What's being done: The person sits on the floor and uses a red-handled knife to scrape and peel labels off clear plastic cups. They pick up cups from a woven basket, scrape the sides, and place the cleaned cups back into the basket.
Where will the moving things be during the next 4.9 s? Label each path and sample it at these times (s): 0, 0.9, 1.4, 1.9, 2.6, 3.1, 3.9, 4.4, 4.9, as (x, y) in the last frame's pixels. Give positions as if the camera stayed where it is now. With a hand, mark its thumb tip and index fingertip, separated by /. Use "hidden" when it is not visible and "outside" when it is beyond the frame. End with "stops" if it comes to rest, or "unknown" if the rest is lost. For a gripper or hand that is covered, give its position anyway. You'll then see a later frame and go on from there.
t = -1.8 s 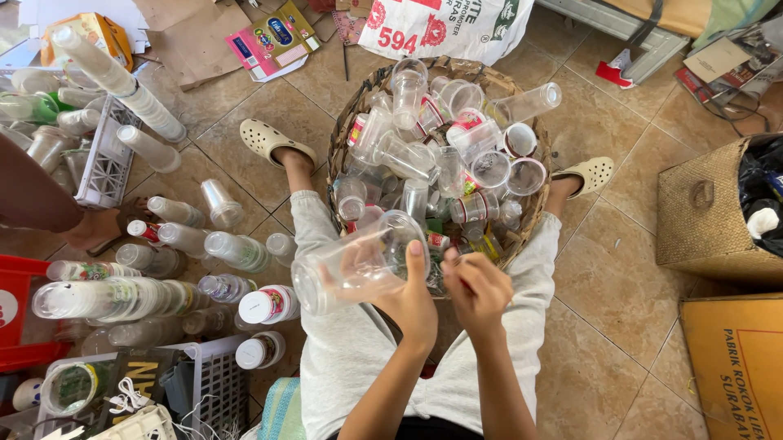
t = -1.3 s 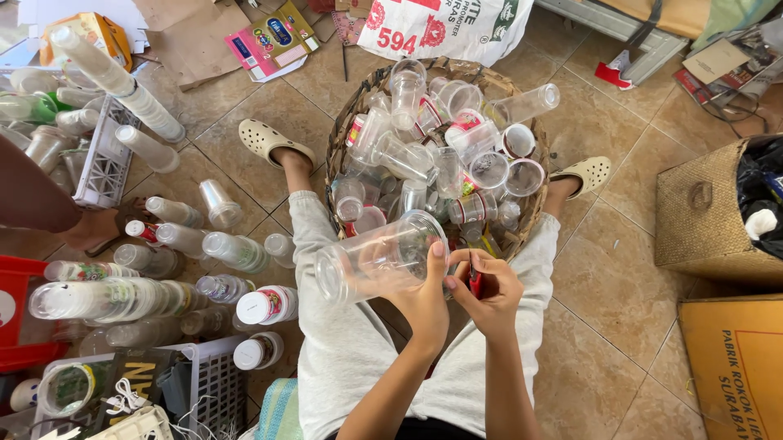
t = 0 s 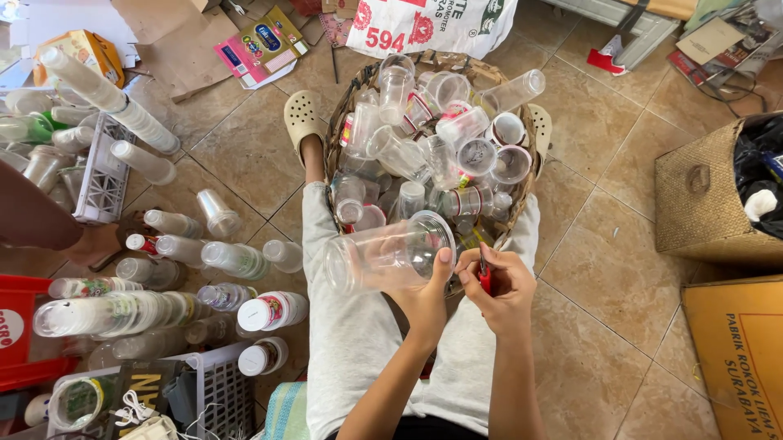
clear plastic cup: (389, 254) (395, 255) (396, 245) (404, 218) (415, 221) (415, 230) (412, 229) (416, 228) (406, 229)
red-handled knife: (483, 274) (482, 271) (479, 262) (477, 264) (481, 252) (478, 260) (490, 269) (494, 274) (499, 268)
left hand: (456, 250)/(380, 240) (464, 250)/(415, 229) (451, 246)/(399, 229) (390, 217)/(416, 211) (423, 228)/(412, 215) (396, 220)/(419, 219) (393, 216)/(418, 217) (396, 217)/(418, 216) (385, 216)/(412, 217)
right hand: (460, 273)/(475, 245) (463, 268)/(476, 243) (462, 263)/(471, 238) (451, 261)/(458, 241) (458, 238)/(459, 241) (452, 250)/(455, 249) (461, 261)/(467, 260) (460, 266)/(458, 263) (450, 250)/(446, 248)

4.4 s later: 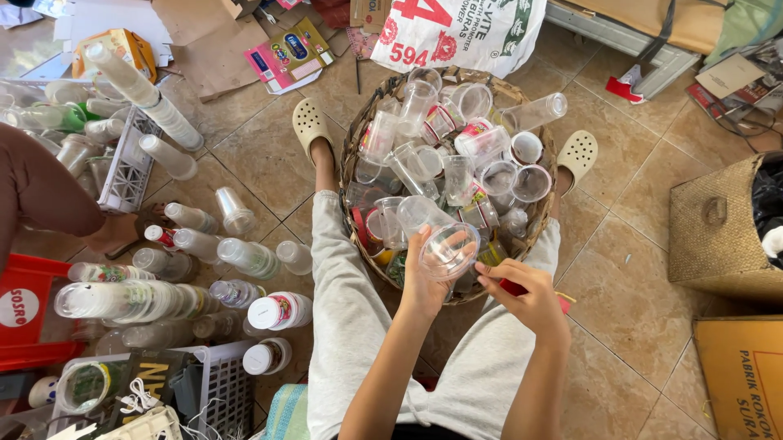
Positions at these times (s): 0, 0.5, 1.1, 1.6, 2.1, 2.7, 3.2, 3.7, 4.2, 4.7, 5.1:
clear plastic cup: (438, 238) (428, 238) (437, 236) (483, 261) (437, 236) (445, 243) (448, 246) (449, 246) (448, 251) (447, 247) (399, 231)
red-handled knife: (514, 287) (519, 282) (530, 285) (579, 291) (508, 284) (511, 289) (507, 289) (501, 289) (510, 293) (504, 270) (508, 288)
left hand: (420, 225)/(440, 226) (410, 224)/(434, 227) (420, 222)/(445, 231) (472, 247)/(497, 263) (433, 242)/(456, 235) (461, 270)/(444, 220) (460, 266)/(470, 240) (463, 264)/(463, 240) (471, 272)/(456, 232) (467, 265)/(448, 230) (390, 234)/(423, 218)
right hand: (480, 277)/(479, 275) (472, 261)/(468, 258) (485, 262)/(480, 260) (554, 261)/(556, 267) (480, 269)/(479, 263) (492, 276)/(492, 276) (481, 271)/(482, 276) (474, 279)/(474, 277) (488, 273)/(486, 284) (503, 261)/(500, 249) (510, 261)/(521, 251)

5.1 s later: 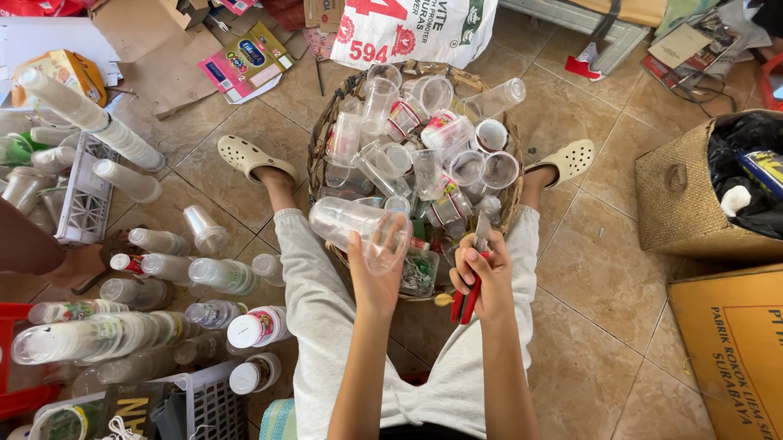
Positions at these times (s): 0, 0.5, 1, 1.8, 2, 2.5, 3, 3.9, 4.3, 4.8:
clear plastic cup: (360, 230) (359, 228) (356, 227) (356, 226) (354, 225) (356, 226) (366, 228) (361, 271) (382, 281) (378, 267)
red-handled knife: (471, 276) (474, 283) (478, 299) (491, 310) (493, 313) (504, 322) (508, 355) (487, 361) (479, 362) (479, 328)
left hand: (349, 234)/(384, 215) (352, 230)/(384, 213) (349, 228)/(381, 212) (347, 227)/(379, 212) (349, 231)/(377, 213) (352, 232)/(379, 214) (360, 237)/(391, 215) (336, 289)/(368, 239) (339, 303)/(383, 232) (340, 279)/(382, 229)
right hand: (471, 249)/(480, 238) (493, 241)/(477, 228) (501, 245)/(502, 202) (512, 254)/(517, 215) (510, 265)/(526, 210) (541, 280)/(523, 230) (541, 326)/(545, 308) (500, 329)/(504, 318) (494, 333)/(495, 320) (521, 279)/(485, 263)

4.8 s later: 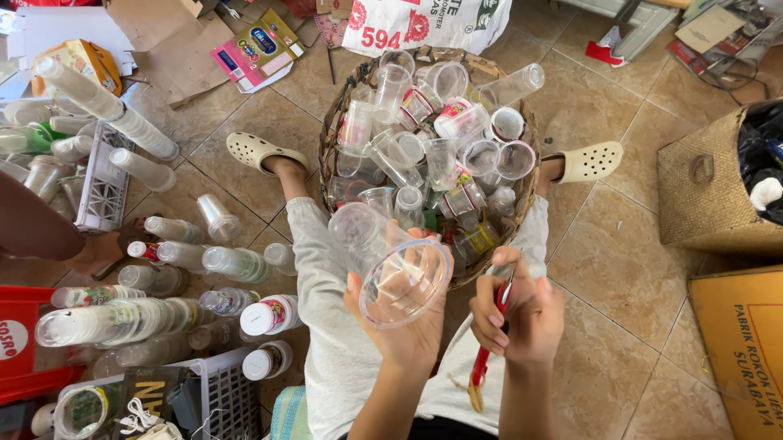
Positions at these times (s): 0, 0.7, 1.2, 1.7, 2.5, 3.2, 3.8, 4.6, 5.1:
clear plastic cup: (389, 264) (400, 246) (417, 241) (433, 242) (433, 239) (426, 234) (424, 234) (425, 240) (425, 242)
red-handled knife: (492, 328) (473, 290) (485, 281) (494, 279) (486, 283) (477, 281) (473, 279) (476, 275) (488, 275)
left hand: (351, 276)/(393, 225) (407, 252)/(424, 227) (420, 252)/(448, 233) (438, 257)/(451, 242) (442, 252)/(455, 240) (428, 250)/(444, 240) (430, 247)/(439, 240) (451, 249)/(424, 235) (458, 260)/(414, 227)
right hand: (537, 279)/(499, 261) (450, 306)/(442, 293) (444, 302)/(442, 292) (449, 293)/(458, 292) (448, 278)/(459, 277) (434, 291)/(436, 288) (434, 288)/(438, 287) (457, 266)/(454, 263) (465, 271)/(464, 270)

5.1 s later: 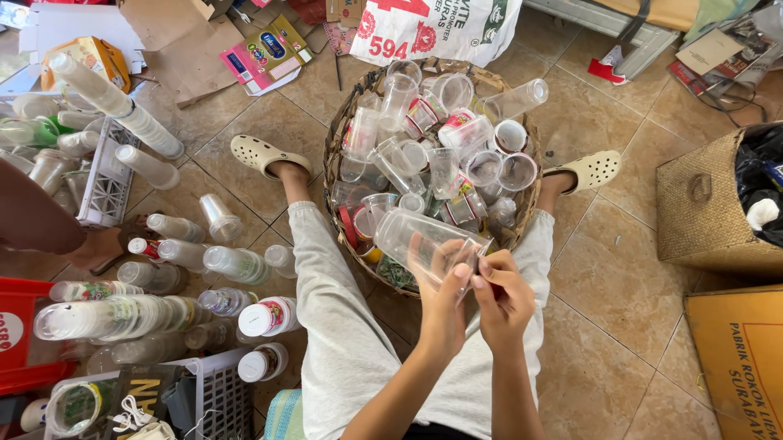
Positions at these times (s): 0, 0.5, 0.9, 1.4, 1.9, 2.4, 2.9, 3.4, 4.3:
clear plastic cup: (429, 249) (425, 246) (422, 244) (421, 243) (424, 245) (424, 251) (428, 261) (395, 249) (364, 332)
red-handled knife: (492, 284) (487, 282) (485, 277) (486, 283) (474, 289) (491, 293) (507, 285) (501, 321) (482, 334)
left hand: (462, 267)/(419, 234) (468, 269)/(412, 232) (473, 265)/(395, 230) (458, 271)/(405, 225) (437, 259)/(455, 242) (440, 276)/(432, 236) (452, 292)/(424, 236) (408, 250)/(390, 239) (348, 347)/(389, 319)
right hand: (469, 279)/(468, 277) (473, 273)/(468, 271) (481, 268)/(475, 264) (466, 272)/(463, 271) (447, 282)/(448, 277) (466, 286)/(470, 283) (488, 278)/(494, 272) (497, 279)/(486, 268) (464, 298)/(454, 294)

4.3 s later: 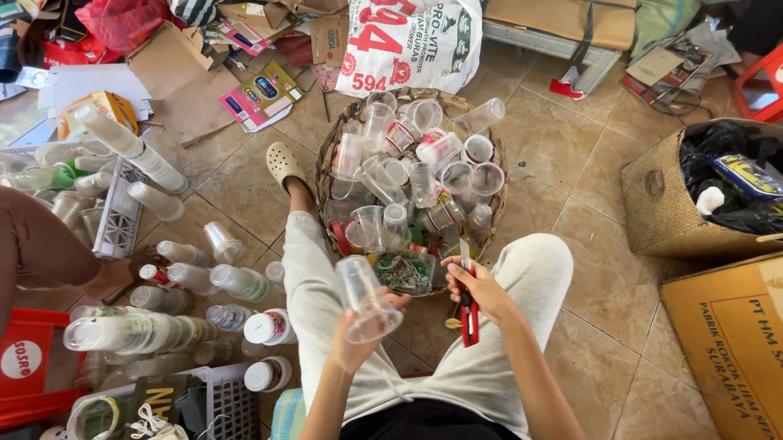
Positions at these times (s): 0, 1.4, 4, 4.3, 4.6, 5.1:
clear plastic cup: (366, 298) (397, 263) (371, 225) (377, 224) (372, 224) (400, 221)
red-handled knife: (469, 297) (398, 138) stops
left hand: (353, 309)/(387, 288) (390, 293)/(413, 258) (373, 243)/(389, 219) (377, 241)/(390, 219) (377, 244)/(389, 221) (397, 245)/(411, 222)

